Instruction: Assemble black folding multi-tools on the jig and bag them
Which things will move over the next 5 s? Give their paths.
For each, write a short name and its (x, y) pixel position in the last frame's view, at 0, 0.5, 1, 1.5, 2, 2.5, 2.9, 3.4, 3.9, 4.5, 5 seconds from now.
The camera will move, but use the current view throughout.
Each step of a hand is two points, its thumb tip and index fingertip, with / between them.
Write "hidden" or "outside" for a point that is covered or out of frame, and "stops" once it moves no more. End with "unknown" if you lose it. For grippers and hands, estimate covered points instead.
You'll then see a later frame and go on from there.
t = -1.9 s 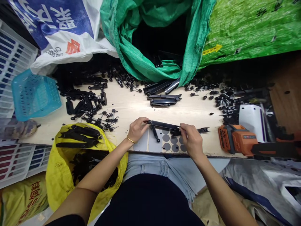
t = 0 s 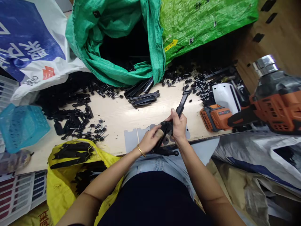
black folding multi-tool assembly: (168, 127) (165, 130) (171, 125) (163, 117) (155, 154) (157, 134) (148, 115) (145, 107) stops
black channel bar: (149, 86) (149, 86) (149, 86) (149, 86) (149, 86) (149, 86) (149, 84) (152, 50) (166, 121) (165, 123) (159, 125)
short black link with round end: hidden hidden hidden hidden hidden hidden hidden hidden (90, 105) (130, 118) (151, 125)
left hand: (165, 130)/(165, 130) (159, 122)/(170, 128) (170, 151)/(169, 124) (158, 128)/(156, 116) (146, 156)/(156, 140) (152, 138)/(153, 115) (155, 116)/(158, 108) (120, 99)/(118, 92) (94, 108)/(89, 102) (128, 122)/(135, 117) (155, 124)/(154, 122)
right hand: (171, 108)/(168, 118) (169, 113)/(165, 123) (181, 109)/(175, 118) (176, 119)/(186, 102) (165, 158)/(169, 153) (164, 132)/(153, 128) (151, 87)/(148, 86) (144, 55)/(148, 47) (162, 121)/(165, 120) (163, 125)/(162, 118) (159, 127)/(156, 119)

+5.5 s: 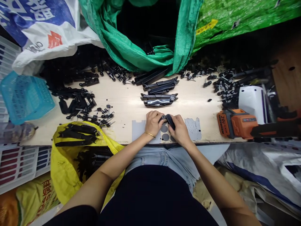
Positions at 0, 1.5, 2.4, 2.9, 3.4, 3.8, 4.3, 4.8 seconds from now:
black channel bar: (171, 123) (170, 124) (175, 130) (169, 128) (168, 130) (166, 125) (169, 136) (168, 135)
short black link with round end: (162, 119) (164, 121) (167, 120) (160, 120) (165, 134) (169, 148) (171, 160) (170, 160)
black forked arm: hidden hidden hidden (208, 108) (192, 114) (195, 115) (187, 118) (187, 120)
left hand: (164, 118)/(165, 115) (167, 117)/(168, 112) (168, 119)/(172, 113) (161, 119)/(164, 114) (164, 129)/(166, 127) (171, 130)/(170, 127) (169, 142)/(172, 134) (170, 142)/(171, 134)
right hand: (169, 124)/(167, 115) (170, 125)/(168, 113) (215, 52)/(218, 52) (224, 115)/(219, 112) (189, 118)/(195, 124) (188, 116)/(187, 121) (183, 120)/(178, 127) (184, 119)/(176, 127)

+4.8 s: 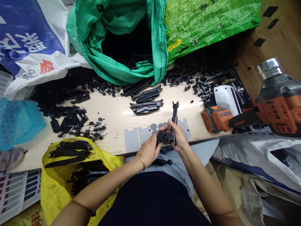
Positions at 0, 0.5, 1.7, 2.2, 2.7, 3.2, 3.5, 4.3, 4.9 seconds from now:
black channel bar: (160, 137) (159, 138) (160, 146) (159, 133) (158, 128) (154, 123) (151, 121) stops
short black link with round end: (164, 162) (163, 162) (162, 169) (153, 150) (146, 141) (143, 132) (142, 127) stops
black forked arm: (174, 121) (174, 120) (175, 124) (177, 119) (177, 120) (177, 127) stops
left hand: (160, 144)/(161, 137) (160, 143)/(159, 138) (156, 152)/(158, 143) (154, 135)/(156, 131) (152, 126)/(156, 123) (147, 120)/(155, 117) (99, 118)/(98, 114) (133, 114)/(132, 110) (135, 119)/(138, 117)
right hand: (168, 120)/(163, 129) (168, 119)/(168, 128) (165, 126)/(163, 136) (165, 121)/(163, 128) (160, 130)/(159, 121) (182, 86)/(181, 83) (182, 100)/(180, 97) (159, 121)/(158, 122) (163, 130)/(160, 120)

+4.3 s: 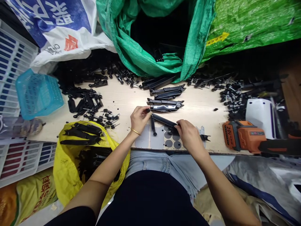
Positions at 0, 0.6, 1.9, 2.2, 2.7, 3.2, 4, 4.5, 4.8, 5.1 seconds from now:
black channel bar: (164, 121) (164, 122) (162, 126) (175, 138) (172, 151) (171, 149) (168, 148) (175, 134) (165, 133) (162, 139)
short black link with round end: (153, 126) (153, 128) (156, 135) hidden hidden hidden hidden hidden hidden hidden
black forked arm: (193, 135) (194, 135) (194, 127) (201, 118) (197, 124) (192, 123) (192, 125) (204, 119) (195, 128) (185, 144)
left hand: (151, 112)/(150, 108) (151, 117)/(154, 116) (160, 134)/(166, 124) (178, 152)/(178, 132) (180, 136)/(186, 151) (175, 134)/(183, 151) (173, 133)/(183, 144) (181, 146)/(176, 122) (174, 142)/(174, 130) (171, 151)/(172, 139)
right hand: (176, 126)/(175, 126) (177, 135)/(178, 124) (190, 136)/(194, 121) (194, 122)/(182, 126) (195, 130)/(186, 136) (186, 128)/(180, 136) (184, 130)/(178, 136) (197, 122)/(188, 123) (196, 137)/(200, 127) (187, 151)/(190, 145)

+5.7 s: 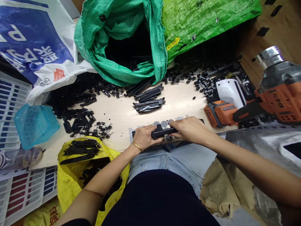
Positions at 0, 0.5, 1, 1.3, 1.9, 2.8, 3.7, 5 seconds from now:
black channel bar: (154, 133) (153, 148) (161, 149) (160, 147) (164, 130) (161, 132) (163, 142) (155, 146)
black forked arm: (176, 129) (176, 122) (178, 113) (175, 113) (183, 111) (181, 128) (182, 112) (166, 116)
left hand: (163, 137)/(158, 131) (163, 145)/(166, 140) (168, 134)/(171, 134) (169, 138)/(170, 131) (167, 143)/(161, 119) (161, 138)/(165, 121) (163, 125)/(172, 135) (152, 123)/(165, 139)
right hand: (172, 133)/(174, 128) (176, 123)/(171, 124) (170, 113)/(170, 124) (167, 115)/(169, 126) (175, 110)/(173, 119) (178, 126)/(179, 126) (179, 109)/(176, 116) (161, 106)/(163, 112)

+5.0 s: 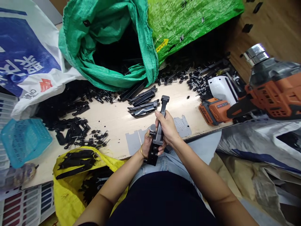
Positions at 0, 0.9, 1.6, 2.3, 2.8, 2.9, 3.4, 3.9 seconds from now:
black channel bar: (153, 151) (150, 150) (149, 135) (142, 147) (142, 135) (141, 139) (140, 150) (151, 142)
black forked arm: (161, 119) (162, 114) (165, 122) (157, 146) (161, 128) (160, 132) (159, 141) (161, 137)
left hand: (148, 128)/(163, 142) (148, 132)/(159, 139) (155, 138)/(153, 131) (140, 140)/(149, 147) (147, 134)/(150, 140) (147, 135)/(148, 144) (147, 142)/(148, 148) (149, 142)/(155, 127)
right hand: (155, 109)/(157, 115) (155, 113)/(156, 117) (171, 121)/(177, 113) (150, 148)/(153, 153) (157, 138)/(164, 139) (157, 141)/(166, 142) (154, 149)/(161, 151) (163, 145)/(160, 126)

